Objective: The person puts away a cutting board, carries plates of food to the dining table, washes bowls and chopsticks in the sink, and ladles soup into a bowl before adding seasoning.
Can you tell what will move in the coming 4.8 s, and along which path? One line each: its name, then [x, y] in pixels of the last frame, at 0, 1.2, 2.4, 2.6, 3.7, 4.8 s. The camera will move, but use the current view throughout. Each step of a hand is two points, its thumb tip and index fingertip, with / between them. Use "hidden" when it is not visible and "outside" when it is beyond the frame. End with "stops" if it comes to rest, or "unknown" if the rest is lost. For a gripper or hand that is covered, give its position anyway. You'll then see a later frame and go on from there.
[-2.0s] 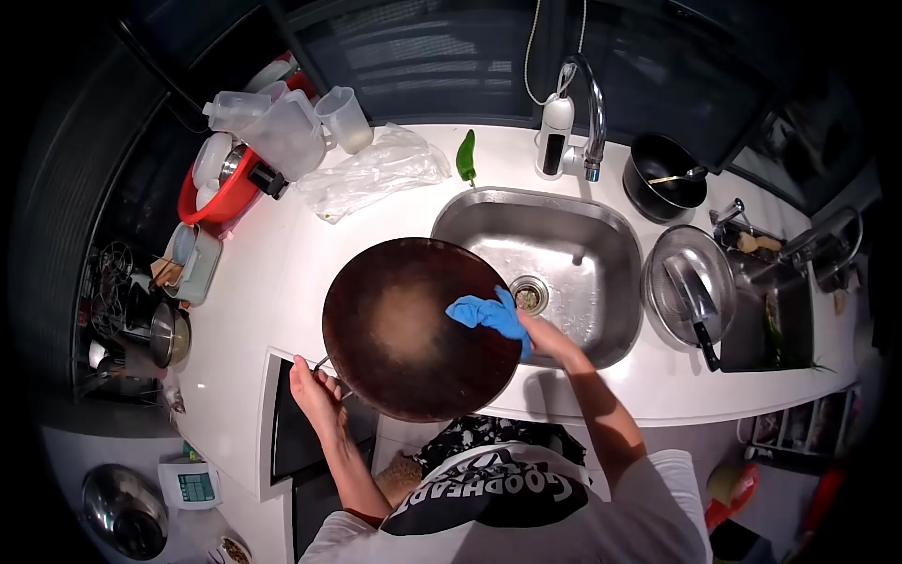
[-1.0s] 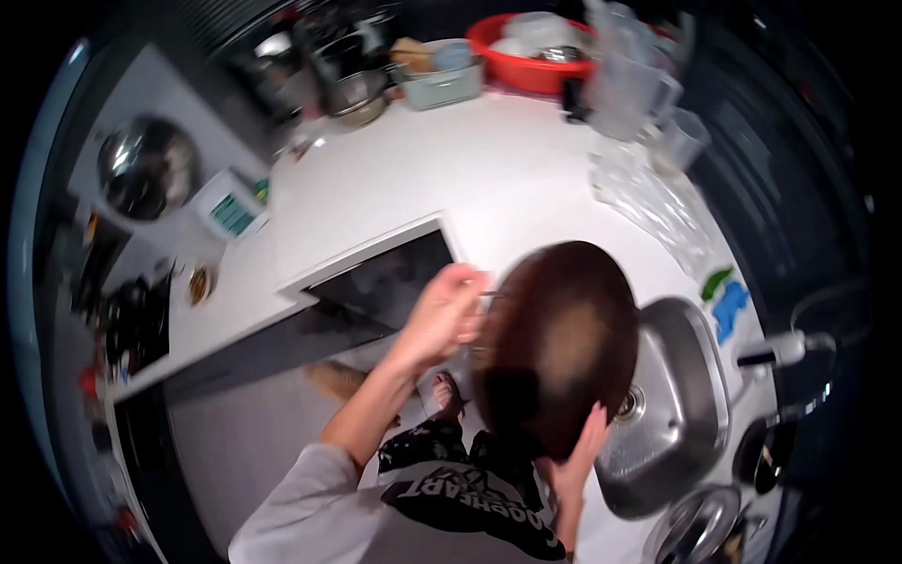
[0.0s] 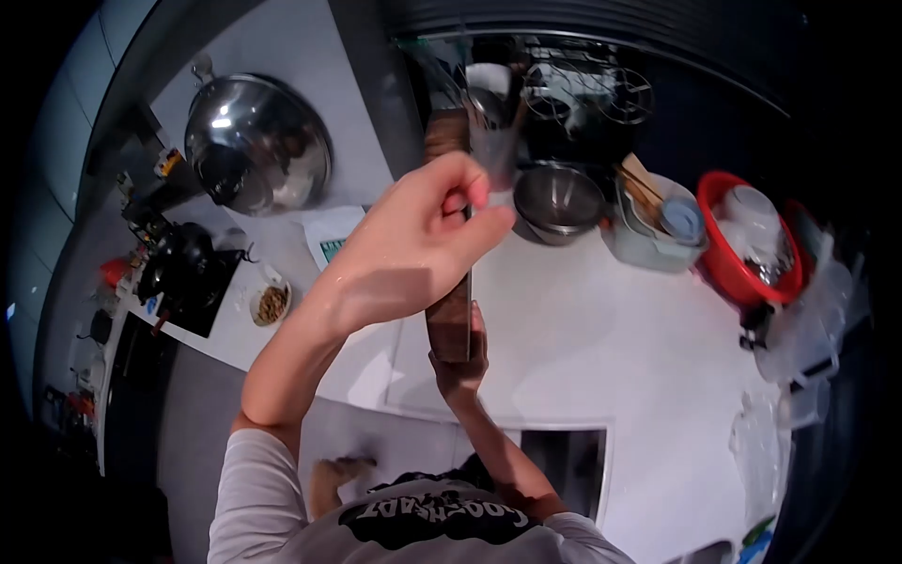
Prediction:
round dark wooden cutting board: [450, 247] [420, 136] [413, 158] [413, 158] hidden hidden
white dish of stir-fried meat and peppers: [271, 303] [271, 303] [271, 303] [271, 303] [171, 381] [133, 562]
left hand: [505, 218]/[472, 215] [432, 106]/[426, 95] [260, 339]/[257, 338] [254, 335]/[256, 341] [177, 397]/[177, 398] [142, 563]/outside
right hand: [436, 342]/[476, 304] [419, 212]/[443, 182] [300, 315]/[307, 301] [283, 307]/[298, 300] [184, 370]/[182, 367] [129, 547]/[130, 550]

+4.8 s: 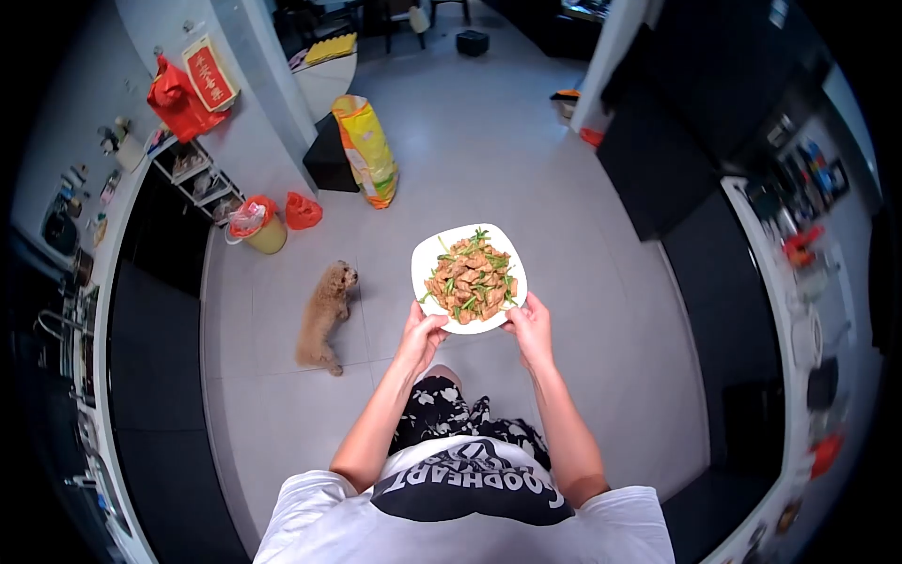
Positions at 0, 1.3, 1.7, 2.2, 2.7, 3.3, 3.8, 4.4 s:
white dish of stir-fried meat and peppers: [469, 278] [419, 19] [415, 4] [393, 6] outside outside outside outside
left hand: [443, 318]/[437, 294] [412, 26]/[408, 27] [407, 9]/[405, 11] [389, 10]/[386, 11] outside outside outside outside
right hand: [509, 310]/[509, 292] [436, 19]/[436, 19] [427, 3]/[426, 4] [403, 3]/[402, 4] outside outside outside outside

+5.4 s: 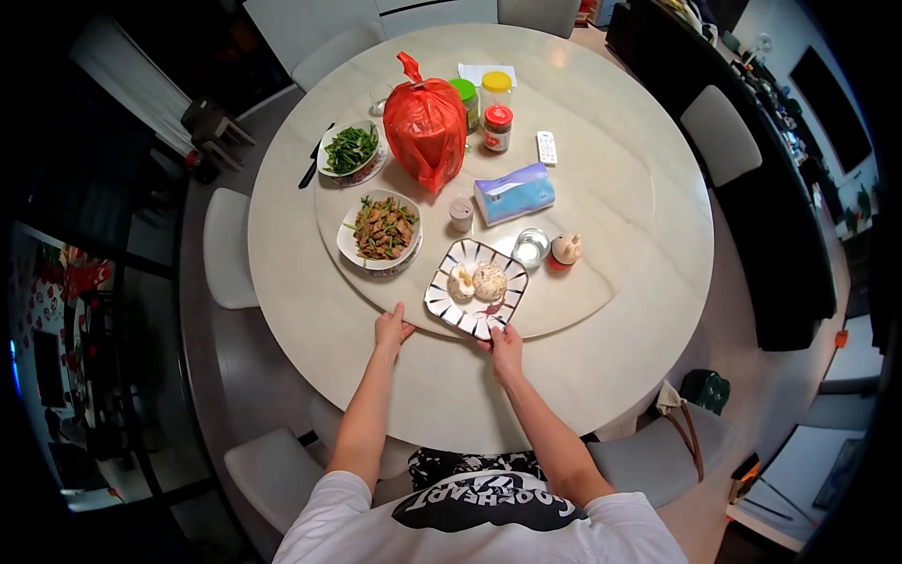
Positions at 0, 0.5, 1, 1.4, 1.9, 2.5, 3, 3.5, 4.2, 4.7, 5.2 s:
round marble lazy Susan: [476, 211] [453, 211] [446, 238] [447, 397] hidden hidden hidden hidden hidden hidden hidden
left hand: [400, 302]/[405, 309] [423, 315]/[433, 326] [427, 312]/[444, 314] [558, 440]/[568, 430] outside unknown
right hand: [495, 326]/[489, 320] [510, 338]/[503, 333] [561, 498]/[565, 483] outside outside unknown

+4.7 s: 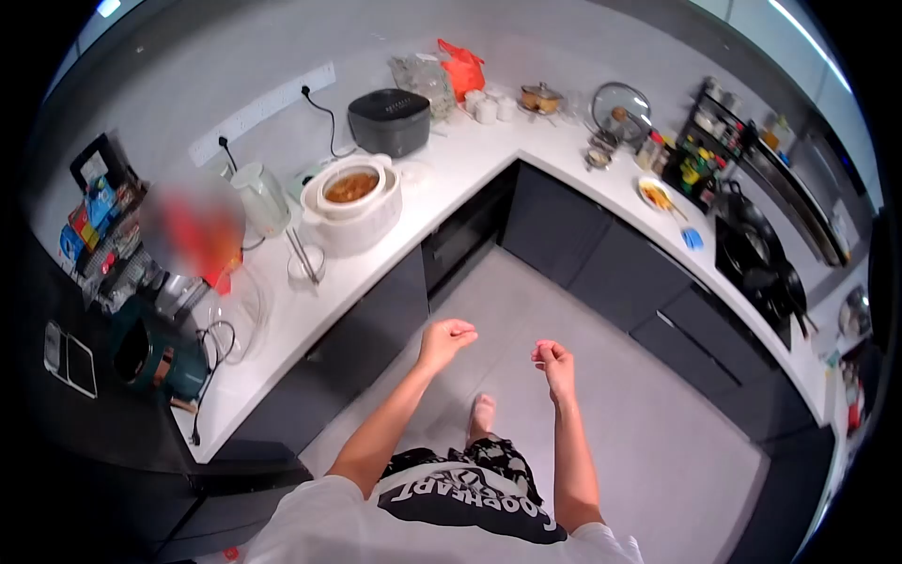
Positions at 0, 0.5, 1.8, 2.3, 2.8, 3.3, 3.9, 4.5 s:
white bowl of steamed egg with spoon: [655, 195] [655, 195] [655, 195] [655, 195] [655, 195] [655, 195] [662, 194] [703, 260]
left hand: [476, 335]/[473, 329] [454, 199]/[449, 193] [410, 142]/[410, 143] [423, 137]/[424, 140] [515, 131]/[517, 135] [629, 169]/[627, 177] [648, 179]/[648, 183] [699, 237]/[698, 251]
right hand: [546, 341]/[538, 343] [466, 166]/[463, 168] [438, 118]/[435, 119] [454, 120]/[450, 120] [571, 148]/[570, 148] [665, 210]/[669, 219] [671, 211]/[672, 211] [701, 278]/[703, 284]

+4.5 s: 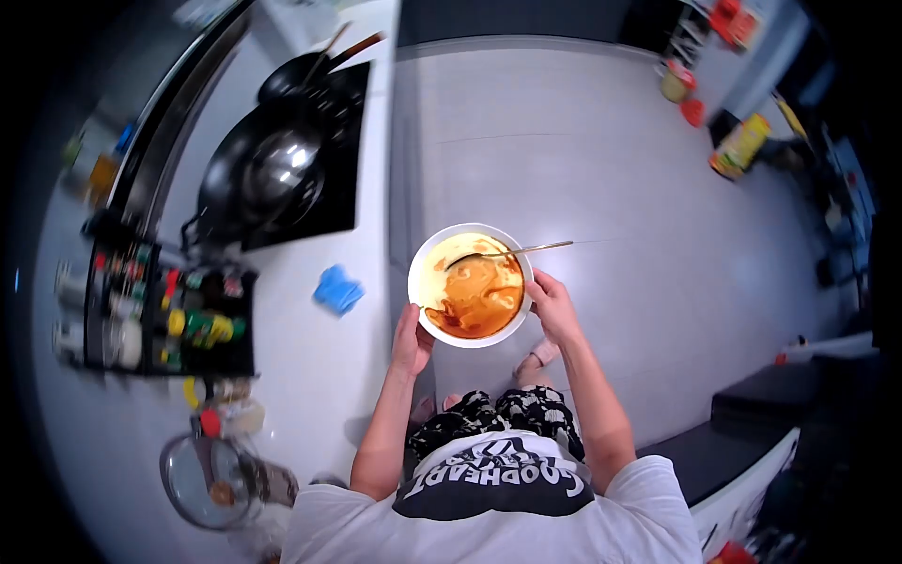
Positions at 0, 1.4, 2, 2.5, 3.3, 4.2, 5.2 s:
white bowl of steamed egg with spoon: [471, 285] [817, 218] [832, 206] [839, 192] [837, 166] [829, 148] [827, 154]
left hand: [413, 305]/[428, 295] [811, 197]/[807, 206] [828, 192]/[826, 198] [835, 180]/[833, 185] [832, 157]/[832, 161] [825, 140]/[825, 143] [824, 147]/[823, 150]
right hand: [528, 281]/[519, 270] [829, 237]/[825, 233] [841, 221]/[837, 218] [846, 204]/[844, 201] [843, 175]/[841, 173] [835, 154]/[833, 154] [831, 159]/[832, 161]

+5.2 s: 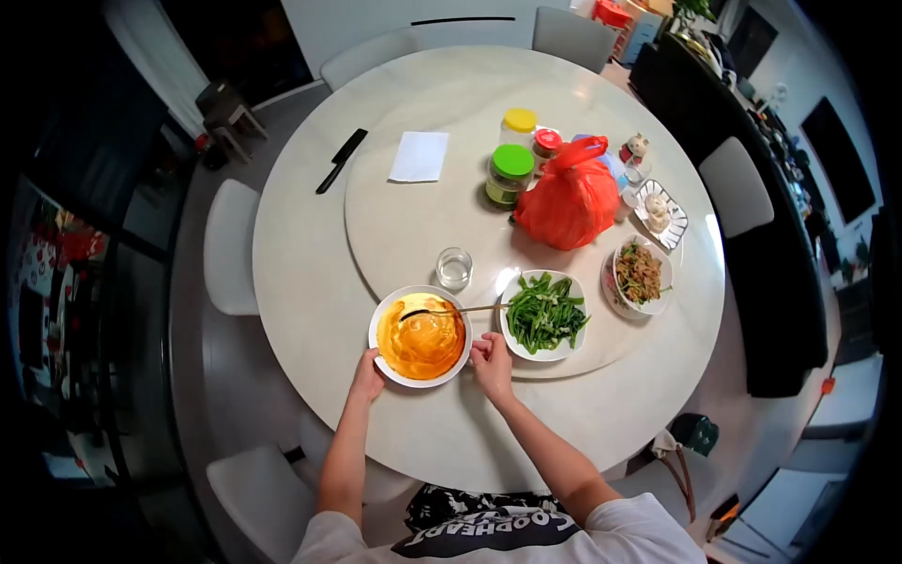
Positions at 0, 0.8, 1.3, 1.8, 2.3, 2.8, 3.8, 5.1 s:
white bowl of steamed egg with spoon: [420, 336] [429, 286] [436, 281] [436, 281] [436, 281] hidden hidden hidden
left hand: [376, 348]/[389, 340] [366, 286]/[400, 299] [393, 368]/[404, 371] [607, 552]/[599, 556] outside outside unknown
right hand: [473, 350]/[483, 337] [463, 311]/[485, 292] [495, 420]/[497, 404] [603, 558]/[606, 551] outside outside unknown

